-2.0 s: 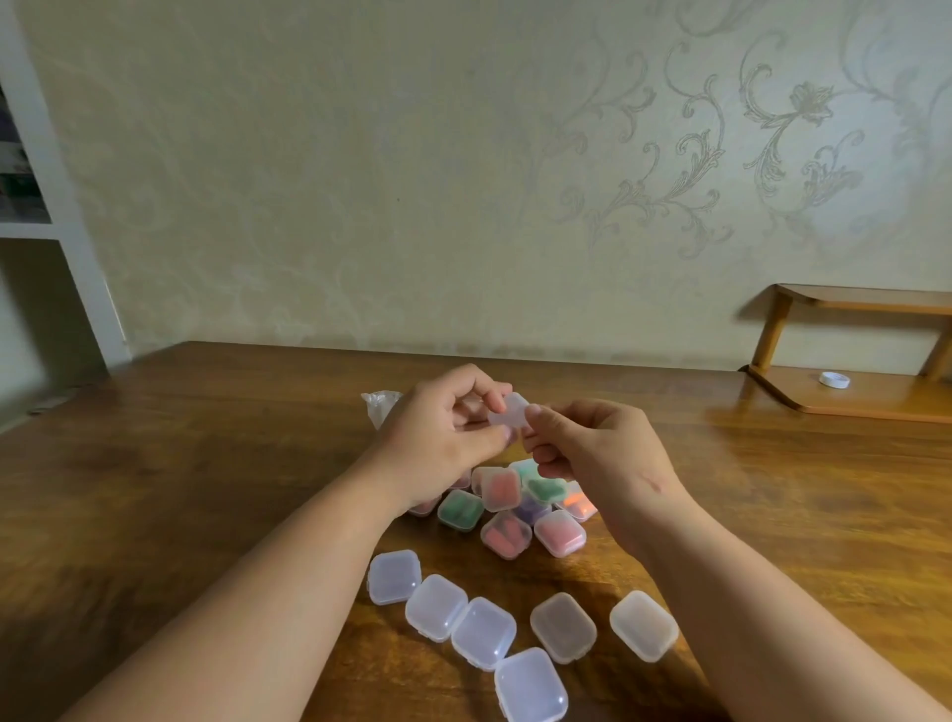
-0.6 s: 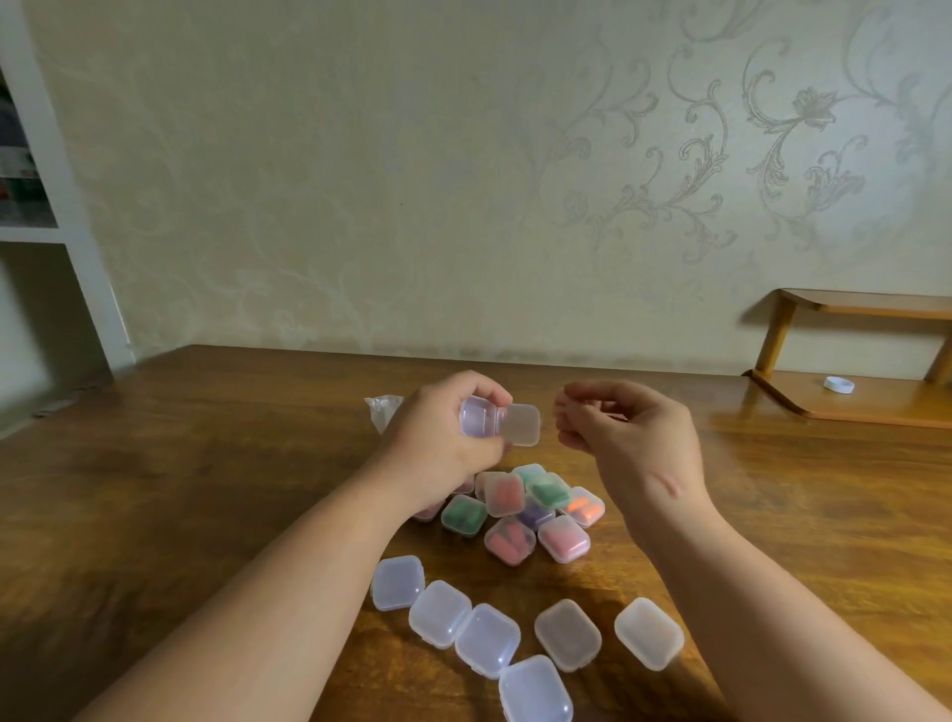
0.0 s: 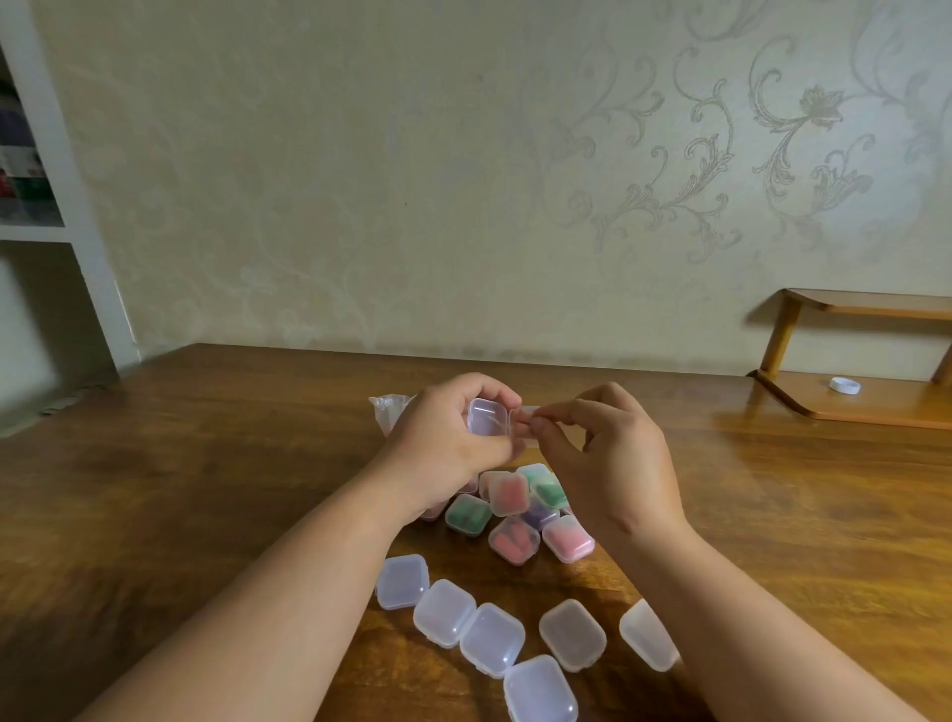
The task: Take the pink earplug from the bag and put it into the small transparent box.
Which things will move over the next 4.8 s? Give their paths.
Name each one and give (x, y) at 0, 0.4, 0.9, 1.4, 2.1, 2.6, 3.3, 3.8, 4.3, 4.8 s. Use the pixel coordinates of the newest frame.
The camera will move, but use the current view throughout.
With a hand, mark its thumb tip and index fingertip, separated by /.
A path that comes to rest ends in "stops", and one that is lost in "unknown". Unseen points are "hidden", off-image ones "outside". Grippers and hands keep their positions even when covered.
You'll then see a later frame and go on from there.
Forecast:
small transparent box: (500, 420) (504, 414) (524, 417) (549, 409) (460, 478) (460, 488) stops
clear plastic bag of earplugs: (390, 412) (390, 412) (390, 412) (390, 412) (390, 412) (390, 412) (451, 418) (457, 397) (498, 406) (501, 405)
left hand: (522, 443)/(523, 401) (538, 426)/(533, 382) (500, 410)/(543, 385) (487, 388)/(504, 372) (474, 443)/(479, 451) (410, 419)/(353, 414) (417, 412)/(409, 396) (416, 398)/(417, 379) (448, 393)/(463, 370) (455, 389)/(473, 367)
right hand: (533, 413)/(529, 405) (537, 407)/(554, 400) (539, 408)/(551, 400) (550, 401)/(560, 388) (542, 404)/(535, 406) (540, 417)/(533, 410) (552, 418)/(538, 413) (563, 418)/(545, 408) (527, 439)/(526, 396) (510, 453)/(533, 391)

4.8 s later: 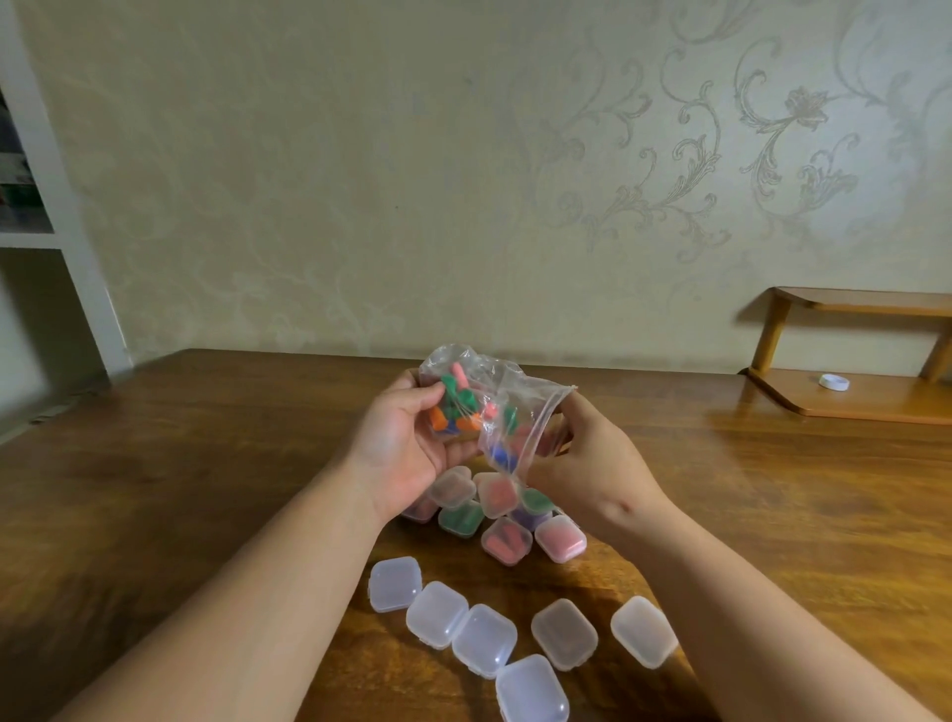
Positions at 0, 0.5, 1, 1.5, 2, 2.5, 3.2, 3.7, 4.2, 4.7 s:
clear plastic bag of earplugs: (491, 406) (491, 406) (449, 400) (455, 429) (486, 439) stops
pink foam earplugs: hidden hidden (558, 406) (539, 410) (527, 420) (520, 413) (492, 411) (515, 420) (526, 423) (523, 429)
left hand: (447, 391)/(464, 369) (448, 388)/(465, 365) (411, 387)/(412, 367) (421, 415)/(403, 403) (506, 422)/(519, 406) (494, 420)/(492, 417) (488, 415)/(491, 401) (498, 420)/(506, 405) (480, 457)/(481, 453) (431, 568)/(430, 524)
right hand: (502, 454)/(524, 392) (509, 457)/(518, 416) (545, 412)/(555, 413) (535, 409)/(531, 397) (524, 427)/(522, 412) (546, 404)/(536, 391) (544, 423)/(539, 419) (518, 430)/(531, 400) (522, 416)/(526, 411) (517, 419)/(522, 413)

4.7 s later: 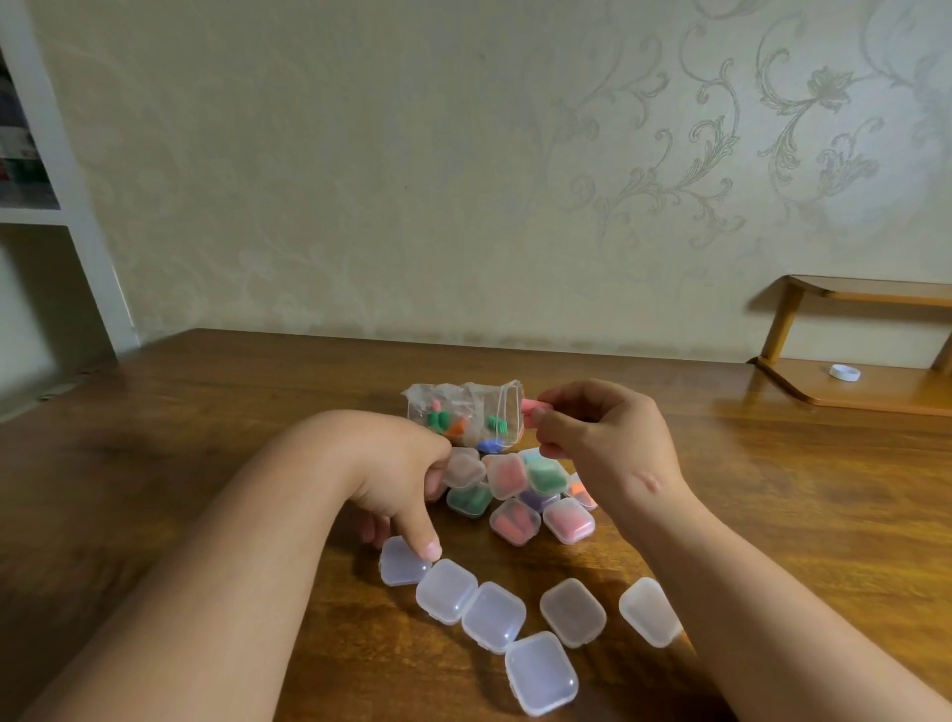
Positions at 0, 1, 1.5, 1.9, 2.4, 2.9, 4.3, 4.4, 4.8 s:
small transparent box: (405, 561) (495, 413) (516, 396) (520, 394) (516, 396) (515, 390) (510, 402) stops
pink foam earplugs: (534, 411) (548, 420) (547, 414) (547, 425) (535, 435) (529, 424) (539, 415) (540, 413) (531, 398)
left hand: (440, 546)/(439, 504) (498, 394)/(519, 394) (510, 393)/(541, 373) (511, 410)/(516, 383) (528, 415)/(522, 382) (513, 410)/(510, 376) (525, 426)/(527, 384) stops
right hand: (528, 401)/(533, 395) (550, 413)/(537, 404) (514, 417)/(523, 402) (562, 412)/(538, 414) (531, 402)/(522, 420) (534, 397)/(516, 428) (546, 391)/(534, 406) (551, 388)/(538, 399) (543, 397)/(540, 386)

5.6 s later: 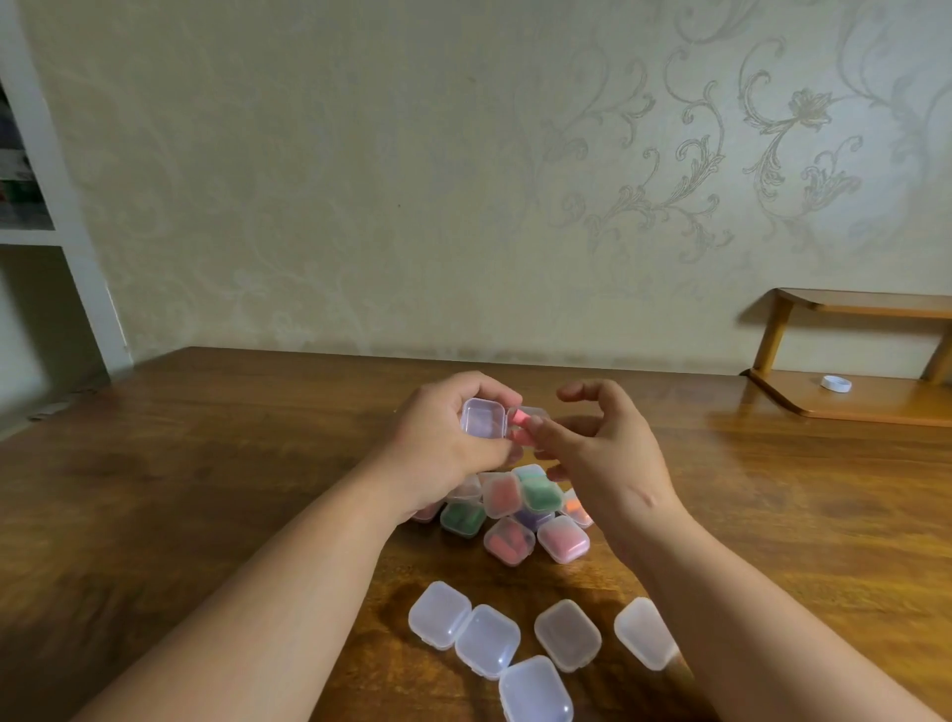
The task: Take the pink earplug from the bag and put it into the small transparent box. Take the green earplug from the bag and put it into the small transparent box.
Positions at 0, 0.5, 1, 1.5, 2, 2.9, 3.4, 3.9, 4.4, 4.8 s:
small transparent box: (503, 421) (524, 413) (519, 423) (435, 443) (425, 481) stops
clear plastic bag of earplugs: (488, 460) (488, 460) (488, 460) (488, 460) (463, 432) (466, 389) (514, 398) (517, 399) (507, 400) (505, 403)
pink foam earplugs: (521, 424) (524, 412) (519, 429) (435, 445) (425, 483) stops
left hand: (521, 448)/(520, 399) (502, 427)/(524, 391) (512, 421)/(515, 399) (424, 429)/(434, 418) (410, 428)/(403, 430) (419, 391)/(426, 380) (477, 413)/(481, 378) (490, 414)/(486, 388) (487, 413)/(487, 388) (487, 420)/(479, 389)
right hand: (524, 411)/(555, 393) (535, 408)/(539, 398) (529, 408)/(526, 408) (539, 397)/(532, 412) (540, 411)/(532, 411) (563, 407)/(545, 394) (535, 417)/(538, 404) (566, 414)/(546, 413) (564, 378)/(561, 385) (558, 418)/(529, 404)

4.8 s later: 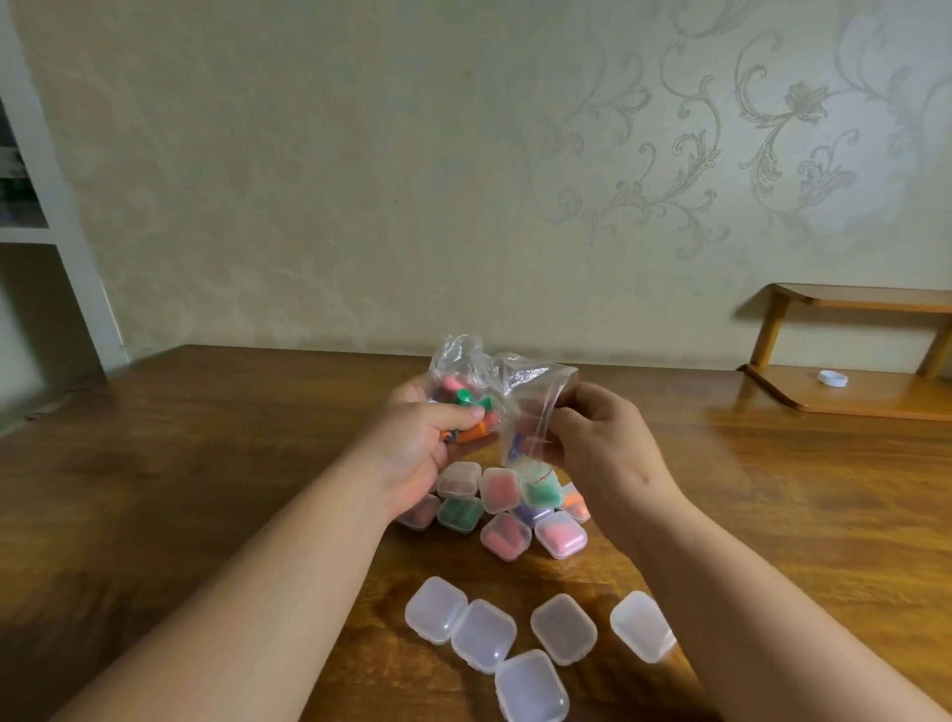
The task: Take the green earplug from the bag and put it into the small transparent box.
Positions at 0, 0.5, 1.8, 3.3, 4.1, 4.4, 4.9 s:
clear plastic bag of earplugs: (500, 397) (505, 405) (458, 378) (450, 421) stops
green foam earplugs: hidden hidden (554, 403) (546, 422) (521, 418) stops
left hand: (483, 416)/(475, 385) (490, 428)/(497, 384) (436, 390)/(417, 379) (513, 422)/(526, 407) (497, 430)/(509, 399) (506, 437)/(510, 402) (509, 430)/(506, 375)
right hand: (554, 413)/(525, 399) (543, 429)/(512, 424) (536, 399)/(543, 398) (538, 414)/(534, 412) (538, 412)/(535, 403) (537, 411)/(537, 402) (520, 416)/(526, 404)

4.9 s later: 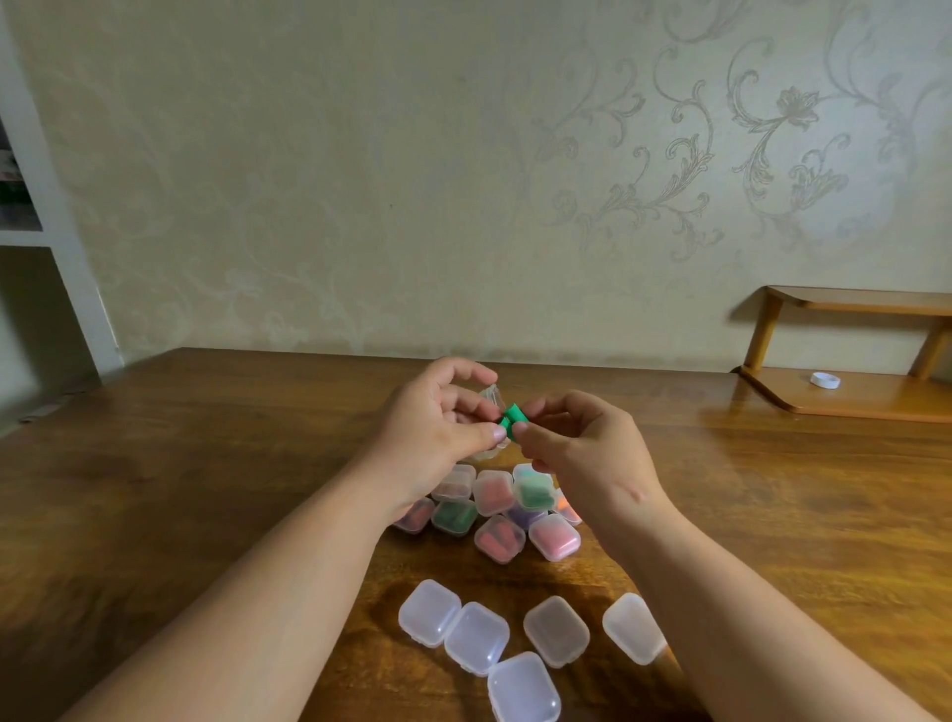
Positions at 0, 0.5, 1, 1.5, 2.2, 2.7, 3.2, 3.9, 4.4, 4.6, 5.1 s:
small transparent box: (430, 613) (429, 616) (486, 510) (492, 425) (501, 422) (501, 420) (493, 410) (494, 419) (484, 419) stops
green foam earplugs: (512, 420) (521, 417) (541, 413) (525, 457) (516, 448) (522, 444) (530, 420) (512, 448) (525, 426) (538, 399) (502, 419)
left hand: (502, 433)/(500, 378) (457, 602)/(472, 575) (502, 514)/(527, 490) (487, 450)/(504, 398) (489, 445)/(509, 378) (497, 441)/(514, 389) (501, 431)/(512, 395) (494, 412)/(489, 382) (496, 446)/(503, 398) (495, 444)/(500, 397) (506, 445)/(509, 397)
right hand: (513, 419)/(519, 407) (524, 414)/(530, 405) (550, 409)/(549, 400) (535, 427)/(518, 443) (521, 421)/(512, 423) (524, 415)/(514, 422) (519, 418)/(514, 402) (511, 417)/(506, 429) (534, 410)/(528, 407) (550, 395)/(544, 387) (514, 409)/(509, 398)

